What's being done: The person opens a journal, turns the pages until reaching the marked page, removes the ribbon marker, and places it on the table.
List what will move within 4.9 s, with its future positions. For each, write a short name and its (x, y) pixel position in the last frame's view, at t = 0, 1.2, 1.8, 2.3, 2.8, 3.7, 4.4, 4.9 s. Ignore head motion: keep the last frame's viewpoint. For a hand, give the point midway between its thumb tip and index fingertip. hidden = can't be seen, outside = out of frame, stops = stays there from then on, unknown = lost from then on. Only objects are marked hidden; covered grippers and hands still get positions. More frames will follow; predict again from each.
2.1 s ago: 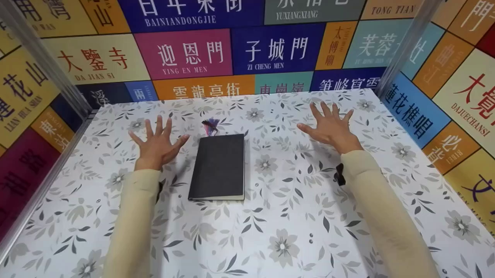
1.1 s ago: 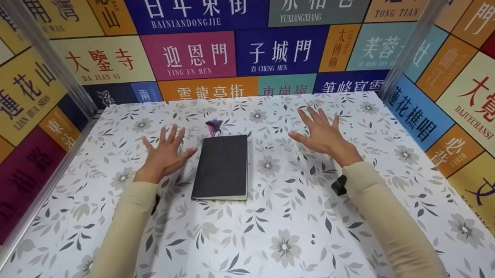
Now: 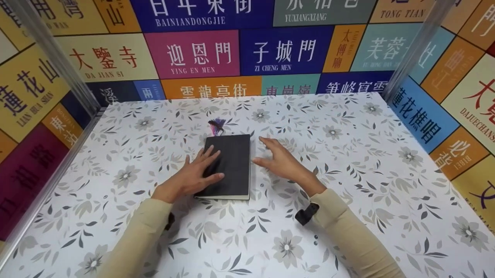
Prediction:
black-covered journal: (224, 166) (226, 166) (226, 165) (226, 163) (224, 164) (212, 164) (204, 164) (201, 166)
right hand: (260, 144) (252, 156) (251, 152) (246, 142) (240, 137) (236, 182) stops

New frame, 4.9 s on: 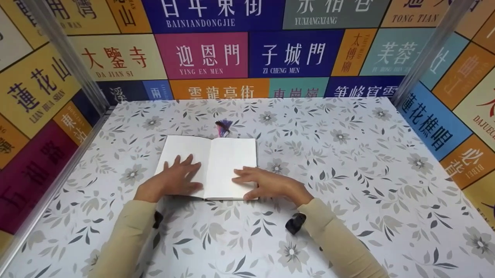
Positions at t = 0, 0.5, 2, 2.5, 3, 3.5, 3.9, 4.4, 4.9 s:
left hand: (207, 171) (222, 168) (222, 169) (222, 168) (222, 169) (220, 168) (213, 172) (192, 163) (174, 141)
right hand: (244, 186) (244, 186) (245, 185) (246, 183) (254, 171) (257, 148) (248, 147) (224, 153) (212, 173)

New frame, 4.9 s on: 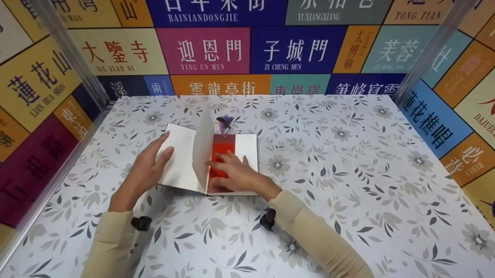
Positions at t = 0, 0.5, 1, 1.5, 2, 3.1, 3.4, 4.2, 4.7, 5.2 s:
red bookmark with pink tassel: (223, 163) (223, 163) (223, 163) (223, 163) (223, 163) (222, 163) (223, 164) (219, 146) (244, 124) (277, 112)
left hand: (176, 136) (193, 137) (201, 166) stops
right hand: (214, 169) (213, 175) (213, 176) (213, 176) (216, 164) (229, 160) (231, 160) (229, 136) (254, 114) (290, 105)

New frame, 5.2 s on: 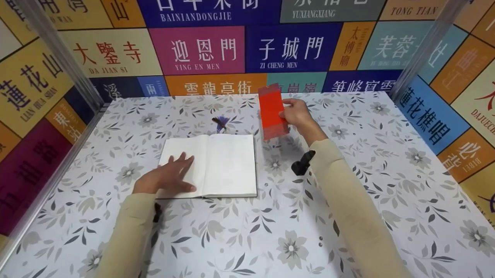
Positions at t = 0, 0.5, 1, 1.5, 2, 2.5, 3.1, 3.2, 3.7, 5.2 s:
red bookmark with pink tassel: (273, 112) (286, 126) (288, 149) (289, 158) stops
right hand: (287, 104) (299, 119) (301, 141) (301, 151) (297, 155) (276, 152) (246, 168) (243, 170) (235, 181) (249, 161)

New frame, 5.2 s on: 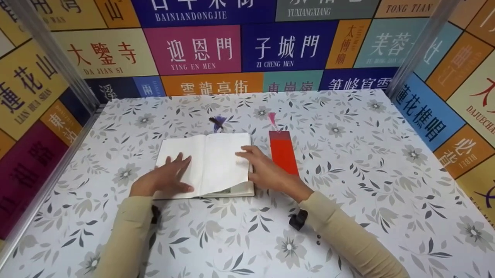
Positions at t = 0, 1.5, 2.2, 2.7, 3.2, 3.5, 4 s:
left hand: (197, 169) (184, 174) (168, 150) (163, 142) (176, 158) (185, 167) (201, 164)
right hand: (246, 160) (235, 141) (218, 162) (209, 167) stops

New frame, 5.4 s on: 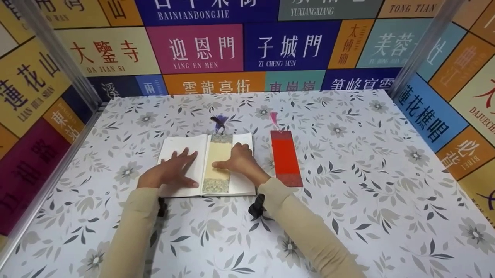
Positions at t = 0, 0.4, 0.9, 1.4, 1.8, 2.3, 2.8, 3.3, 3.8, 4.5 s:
cream bookmark with dark tassel: (218, 164) (221, 165) (223, 164) (230, 154) (251, 132) (283, 111) (305, 120) (308, 141) (314, 152) (313, 156)
right hand: (230, 154) (230, 161) (232, 161) (234, 143) (258, 123) (297, 107) (319, 116) (322, 135) (326, 146) (324, 159)

